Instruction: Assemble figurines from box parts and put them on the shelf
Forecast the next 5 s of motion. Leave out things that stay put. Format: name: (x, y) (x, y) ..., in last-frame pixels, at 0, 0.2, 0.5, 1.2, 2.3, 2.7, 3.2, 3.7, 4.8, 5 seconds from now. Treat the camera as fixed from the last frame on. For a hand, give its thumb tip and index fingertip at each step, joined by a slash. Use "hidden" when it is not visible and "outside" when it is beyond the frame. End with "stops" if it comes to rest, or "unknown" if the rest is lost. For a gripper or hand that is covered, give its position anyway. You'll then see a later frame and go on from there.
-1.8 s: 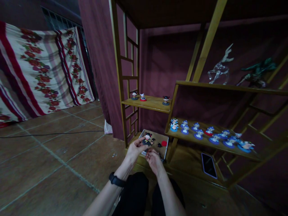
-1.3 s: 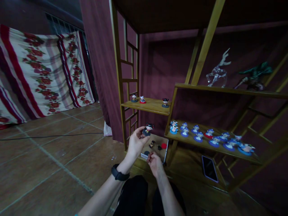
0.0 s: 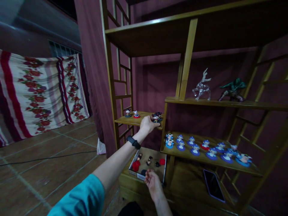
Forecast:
left hand: (159, 125)/(156, 122) (160, 126)/(156, 122) (158, 125)/(156, 121) (160, 121)/(161, 116) (153, 125)/(151, 115) (159, 125)/(156, 114) (157, 125)/(156, 114) (155, 120)/(157, 110) (154, 119)/(155, 110) (143, 116)/(141, 109)

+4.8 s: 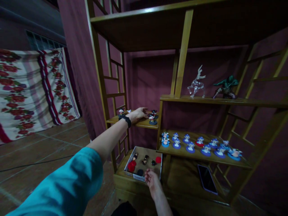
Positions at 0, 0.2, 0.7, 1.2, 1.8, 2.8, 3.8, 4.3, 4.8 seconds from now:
black-haired girl figurine body: (153, 163) (153, 163) (153, 163) (153, 163) (153, 163) (153, 163) (149, 157) stops
left hand: (149, 118)/(150, 109) (137, 115)/(135, 109) (133, 163)/(133, 161) (137, 156)/(137, 155) (128, 152)/(128, 149) (126, 150)/(126, 147) unknown
right hand: (148, 173)/(148, 171) (148, 175)/(147, 172) (150, 174)/(149, 173) (153, 164)/(151, 164) (152, 161)/(149, 160) (141, 167)/(137, 164) (149, 158)/(150, 156) stops

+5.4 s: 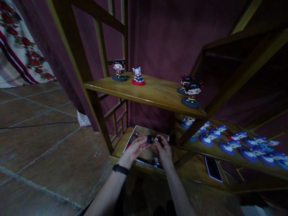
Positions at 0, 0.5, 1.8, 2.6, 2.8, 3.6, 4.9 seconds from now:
black-haired girl figurine body: (156, 140) (156, 140) (154, 141) (154, 142) (153, 143) (151, 143) (144, 161)
dark round figurine base: (150, 139) (151, 140) (149, 141) (149, 141) (148, 142) (151, 147) (144, 164)
left hand: (147, 140)/(148, 138) (148, 139)/(149, 139) (150, 141)/(151, 142) (151, 142)/(151, 143) (150, 140)/(149, 144) (150, 145)/(150, 144) (142, 164)/(142, 161)
right hand: (157, 141)/(158, 136) (157, 142)/(157, 136) (155, 144)/(154, 139) (154, 144)/(153, 139) (153, 145)/(151, 139) (153, 145)/(153, 143) (150, 170)/(149, 161)

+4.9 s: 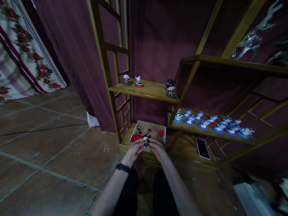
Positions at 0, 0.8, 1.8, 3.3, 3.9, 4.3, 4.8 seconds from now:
black-haired girl figurine body: (146, 139) (141, 147) (143, 146) stops
dark round figurine base: (146, 144) (142, 151) (144, 151) stops
left hand: (145, 143)/(144, 141) (141, 151)/(141, 147) stops
right hand: (150, 144)/(149, 140) (145, 150)/(145, 145) (147, 150)/(147, 145) stops

